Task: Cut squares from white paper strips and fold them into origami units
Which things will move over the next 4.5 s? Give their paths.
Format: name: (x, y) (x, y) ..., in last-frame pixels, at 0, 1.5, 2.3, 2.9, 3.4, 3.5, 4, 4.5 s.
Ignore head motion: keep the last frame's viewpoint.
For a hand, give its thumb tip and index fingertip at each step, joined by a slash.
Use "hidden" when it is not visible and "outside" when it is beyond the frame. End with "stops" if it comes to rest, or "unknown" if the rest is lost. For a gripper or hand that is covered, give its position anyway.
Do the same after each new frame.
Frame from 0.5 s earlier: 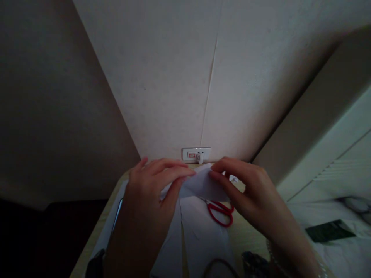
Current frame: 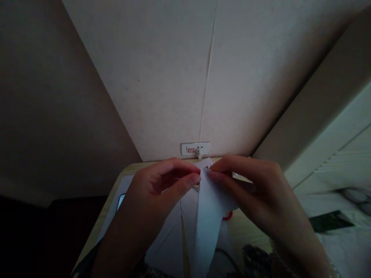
creased white paper square: (212, 207) (211, 220) (209, 222) (206, 215) (205, 205) (204, 203) stops
left hand: (200, 171)/(207, 176) (201, 184)/(205, 195) (197, 181)/(196, 199) (203, 178)/(198, 188) (201, 174)/(199, 182) (203, 177)/(201, 179) (200, 177)/(198, 179) (200, 177)/(198, 173)
right hand: (206, 171)/(209, 189) (209, 178)/(214, 202) (207, 179)/(210, 201) (206, 176)/(209, 198) (198, 177)/(208, 195) (199, 173)/(208, 193) (206, 171)/(213, 192) (203, 175)/(214, 194)

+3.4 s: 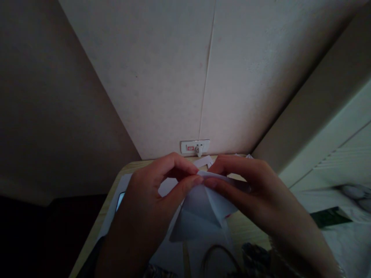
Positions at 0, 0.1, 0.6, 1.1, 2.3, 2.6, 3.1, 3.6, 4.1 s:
left hand: (200, 172)/(198, 180) (202, 175)/(200, 177) (199, 175)/(197, 177) (199, 176)/(197, 172) (201, 184)/(196, 184) (200, 183)/(193, 182) (202, 183)/(193, 182) (203, 181)/(195, 178) (202, 181)/(195, 174)
right hand: (197, 175)/(207, 193) (198, 172)/(207, 191) (205, 169)/(212, 190) (202, 173)/(213, 192) (201, 172)/(211, 192) (202, 170)/(211, 190) (199, 170)/(211, 191) (199, 171)/(211, 192) (197, 182)/(209, 196)

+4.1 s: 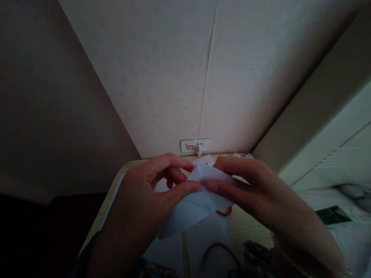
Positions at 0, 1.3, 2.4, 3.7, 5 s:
creased white paper square: (203, 196) (212, 174) (203, 183) (200, 195) (203, 191)
left hand: (201, 180)/(195, 172) (196, 180)/(188, 190) (195, 170)/(195, 180) (205, 170)/(205, 175) unknown
right hand: (197, 180)/(209, 195) (208, 172)/(208, 173) (197, 183)/(206, 185) (191, 174)/(206, 200) (202, 168)/(209, 183)

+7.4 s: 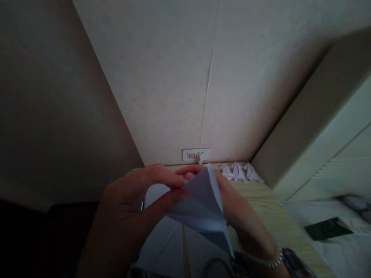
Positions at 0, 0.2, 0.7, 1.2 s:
creased white paper square: (203, 205) (192, 192) (195, 205) (184, 202)
left hand: (189, 184)/(196, 190) (184, 176)/(189, 180) (193, 173)/(193, 173) (183, 173)/(190, 167)

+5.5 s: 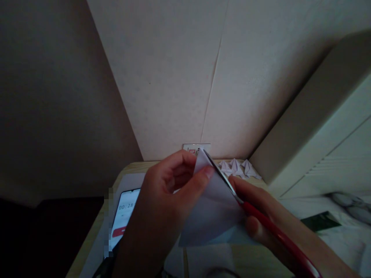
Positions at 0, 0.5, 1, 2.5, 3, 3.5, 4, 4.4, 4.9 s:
creased white paper square: (212, 208) (210, 212) (213, 208) (201, 200) (188, 204) (180, 190) (185, 190) (207, 157) (208, 165)
red-handled scissors: hidden (247, 208) hidden (228, 196) (231, 202) (236, 213) stops
left hand: (215, 166)/(214, 177) (217, 166)/(211, 177) (205, 160)/(202, 172) (202, 160)/(201, 172) (191, 157)/(190, 164) (181, 150)/(181, 159) (185, 151)/(187, 160) (192, 157)/(192, 160) (190, 156)/(186, 154)

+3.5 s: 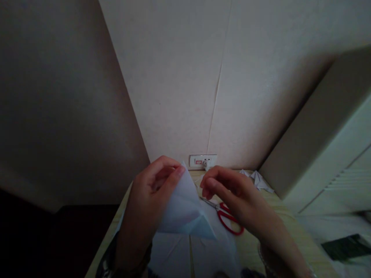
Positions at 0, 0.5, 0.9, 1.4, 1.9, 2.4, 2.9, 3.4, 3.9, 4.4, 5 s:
creased white paper square: (183, 207) (187, 207) (208, 175) (208, 182) (212, 187) (214, 181) (217, 193) (220, 193) (240, 229) hidden (215, 208)
left hand: (184, 168)/(184, 177) (187, 169)/(189, 178) (194, 175)/(194, 176) (192, 174)/(189, 170) (201, 182)/(192, 173) (199, 188)/(198, 170) (204, 190)/(199, 177) (204, 190)/(203, 173) (215, 217)/(232, 210) unknown
right hand: (200, 185)/(204, 196) (197, 197)/(199, 197) (214, 170)/(217, 177) (218, 173)/(230, 183) (217, 166)/(216, 170) (223, 162)/(224, 165) (228, 163)/(231, 160) (224, 164)/(226, 159) (255, 194)/(252, 195) unknown

